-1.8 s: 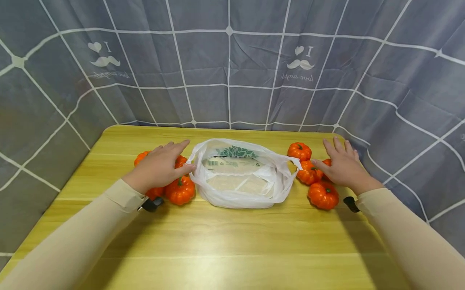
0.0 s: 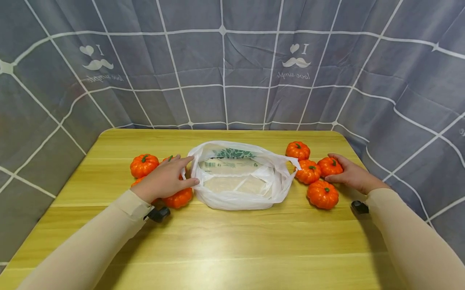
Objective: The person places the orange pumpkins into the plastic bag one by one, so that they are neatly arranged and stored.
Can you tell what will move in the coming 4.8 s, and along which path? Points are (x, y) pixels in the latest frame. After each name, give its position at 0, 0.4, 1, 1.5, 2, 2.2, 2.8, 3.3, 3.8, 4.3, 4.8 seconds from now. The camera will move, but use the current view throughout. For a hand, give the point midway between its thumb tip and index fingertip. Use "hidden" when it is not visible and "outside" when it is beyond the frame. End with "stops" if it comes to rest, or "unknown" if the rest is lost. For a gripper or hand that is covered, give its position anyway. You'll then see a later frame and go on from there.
small orange pumpkin: (330, 168) (330, 168) (329, 167) (332, 164) (316, 141) (298, 138) (237, 150) (218, 158) (214, 164) stops
right hand: (324, 166) (324, 166) (324, 167) (326, 162) (310, 138) (291, 136) (233, 148) (215, 158) (211, 163) stops

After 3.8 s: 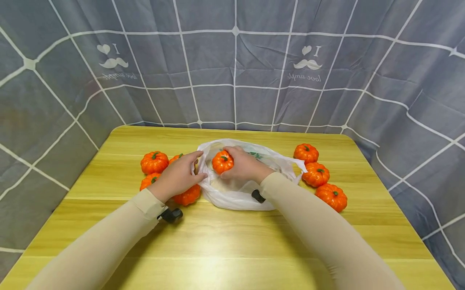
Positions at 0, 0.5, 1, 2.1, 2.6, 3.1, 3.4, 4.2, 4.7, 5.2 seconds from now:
right hand: (219, 162) (219, 160) (217, 161) (216, 161) (214, 162) (214, 162) (217, 155) (296, 120) (318, 143) (326, 171)

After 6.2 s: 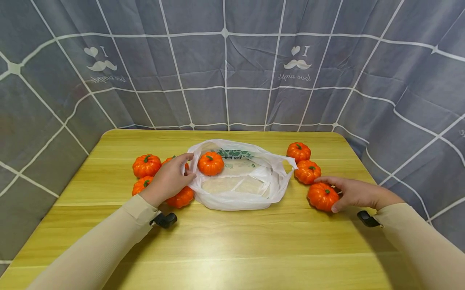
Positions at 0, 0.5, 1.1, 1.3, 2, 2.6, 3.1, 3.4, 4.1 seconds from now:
small orange pumpkin: (323, 197) (322, 197) (322, 197) (323, 197) (327, 190) (312, 172) (283, 159) (264, 155) (236, 158)
right hand: (322, 197) (321, 197) (321, 197) (321, 196) (325, 189) (309, 171) (279, 159) (260, 155) (233, 155)

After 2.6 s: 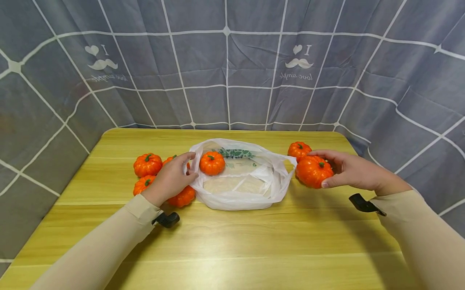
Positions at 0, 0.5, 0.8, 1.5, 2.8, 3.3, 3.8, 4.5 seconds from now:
small orange pumpkin: (314, 172) (285, 159) (266, 155) (238, 157) (234, 162) stops
right hand: (311, 171) (281, 158) (262, 154) (234, 155) (233, 162) stops

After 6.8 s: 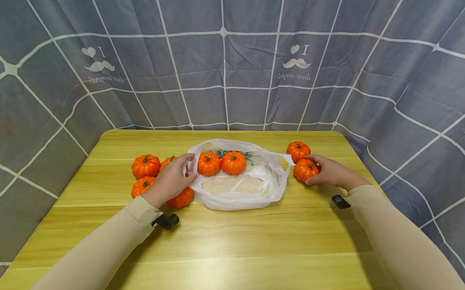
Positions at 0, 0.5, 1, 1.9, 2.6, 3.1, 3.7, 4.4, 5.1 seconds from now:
small orange pumpkin: (306, 170) (306, 171) (306, 171) (306, 171) (309, 159) (281, 147) (251, 167) (256, 164) (258, 160)
right hand: (302, 170) (302, 171) (302, 171) (302, 171) (305, 157) (277, 148) (247, 168) (253, 163) (256, 159)

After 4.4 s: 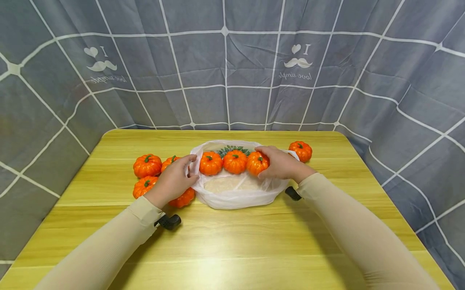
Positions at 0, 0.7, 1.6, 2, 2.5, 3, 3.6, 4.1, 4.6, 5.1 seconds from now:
right hand: (254, 162) (258, 159) (258, 160) (259, 157) (259, 158) (259, 165) (261, 160) (296, 134) (299, 143) (296, 149)

